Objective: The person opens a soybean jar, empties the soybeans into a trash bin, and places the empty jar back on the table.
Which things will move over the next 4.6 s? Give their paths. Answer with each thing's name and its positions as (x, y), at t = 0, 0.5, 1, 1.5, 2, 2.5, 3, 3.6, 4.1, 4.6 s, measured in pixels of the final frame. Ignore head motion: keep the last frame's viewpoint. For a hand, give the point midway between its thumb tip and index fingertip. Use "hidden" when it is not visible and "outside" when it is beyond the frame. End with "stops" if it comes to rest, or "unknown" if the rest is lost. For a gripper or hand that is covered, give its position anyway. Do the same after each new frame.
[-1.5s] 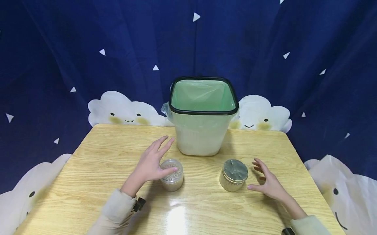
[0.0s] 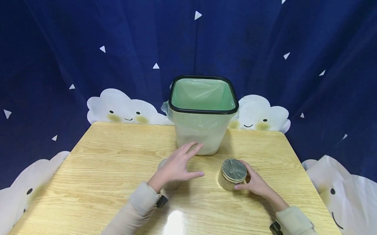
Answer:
clear plastic soybean jar: (232, 180) (231, 180) (231, 180) (233, 179) (236, 178) (238, 176) stops
round gold metal lid: (234, 170) (234, 170) (232, 168) (232, 167) (229, 168) (227, 169) (226, 168) (225, 163) (226, 162) (226, 168)
left hand: (205, 158) (213, 157) (220, 159) (227, 162) (234, 169) (234, 171) (232, 169) (232, 164) (231, 162) (232, 171)
right hand: (237, 173) (234, 174) (234, 173) (233, 172) stops

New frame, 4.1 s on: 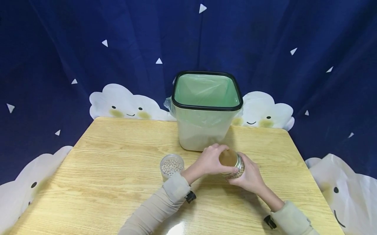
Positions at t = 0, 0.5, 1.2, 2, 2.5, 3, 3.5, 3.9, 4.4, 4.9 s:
clear plastic soybean jar: (237, 170) (238, 172) (237, 171) (239, 171) (240, 174) (239, 171) (242, 174) stops
round gold metal lid: (229, 160) (229, 166) (228, 164) (229, 165) (230, 169) (229, 164) (231, 170) (230, 171) (232, 167) (233, 170)
left hand: (234, 159) (235, 169) (235, 166) (233, 166) (236, 172) (236, 163) (235, 171) (235, 173) (236, 167) (234, 173)

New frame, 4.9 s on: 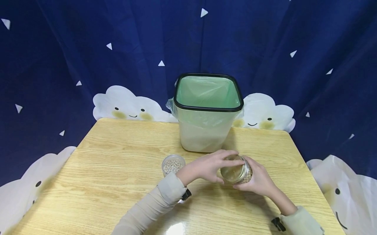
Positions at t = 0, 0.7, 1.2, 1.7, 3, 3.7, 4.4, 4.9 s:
clear plastic soybean jar: (244, 174) (243, 175) (244, 175) (245, 174) (258, 167) (261, 164) stops
round gold metal lid: (234, 170) (232, 169) (233, 171) (231, 167) (217, 169) (216, 176) (214, 178) (212, 178)
left hand: (235, 173) (238, 169) (238, 174) (237, 168) (221, 168) (218, 176) (216, 172) (218, 166)
right hand: (237, 171) (236, 172) (238, 173) (238, 171) (258, 166) (260, 163) stops

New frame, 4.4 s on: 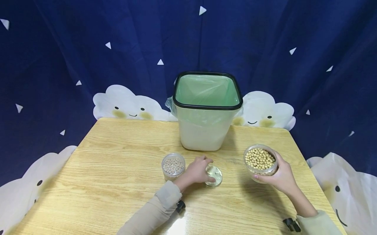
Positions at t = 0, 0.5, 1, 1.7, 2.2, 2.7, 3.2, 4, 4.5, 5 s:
clear plastic soybean jar: (260, 163) (260, 162) (260, 162) (260, 162) (261, 160) (262, 159) (264, 155) (274, 128) (278, 104) (272, 85)
left hand: (216, 170) (218, 164) (217, 156) (209, 137) (203, 121) (189, 99) (185, 94) stops
right hand: (260, 162) (260, 162) (260, 161) (260, 161) (261, 160) (262, 158) (264, 154) (274, 127) (276, 104) (271, 84)

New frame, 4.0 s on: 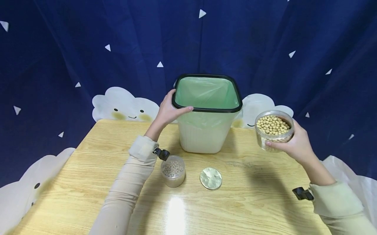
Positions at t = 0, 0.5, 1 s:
clear plastic soybean jar: (274, 131) (278, 107) (272, 88)
right hand: (273, 130) (275, 106) (271, 86)

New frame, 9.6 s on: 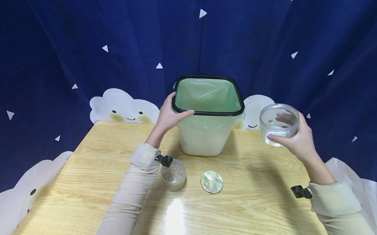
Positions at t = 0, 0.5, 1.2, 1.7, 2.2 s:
clear plastic soybean jar: (279, 125) (267, 141) (251, 159) (246, 166) (246, 167)
right hand: (277, 123) (266, 139) (252, 156) (247, 162) (247, 163)

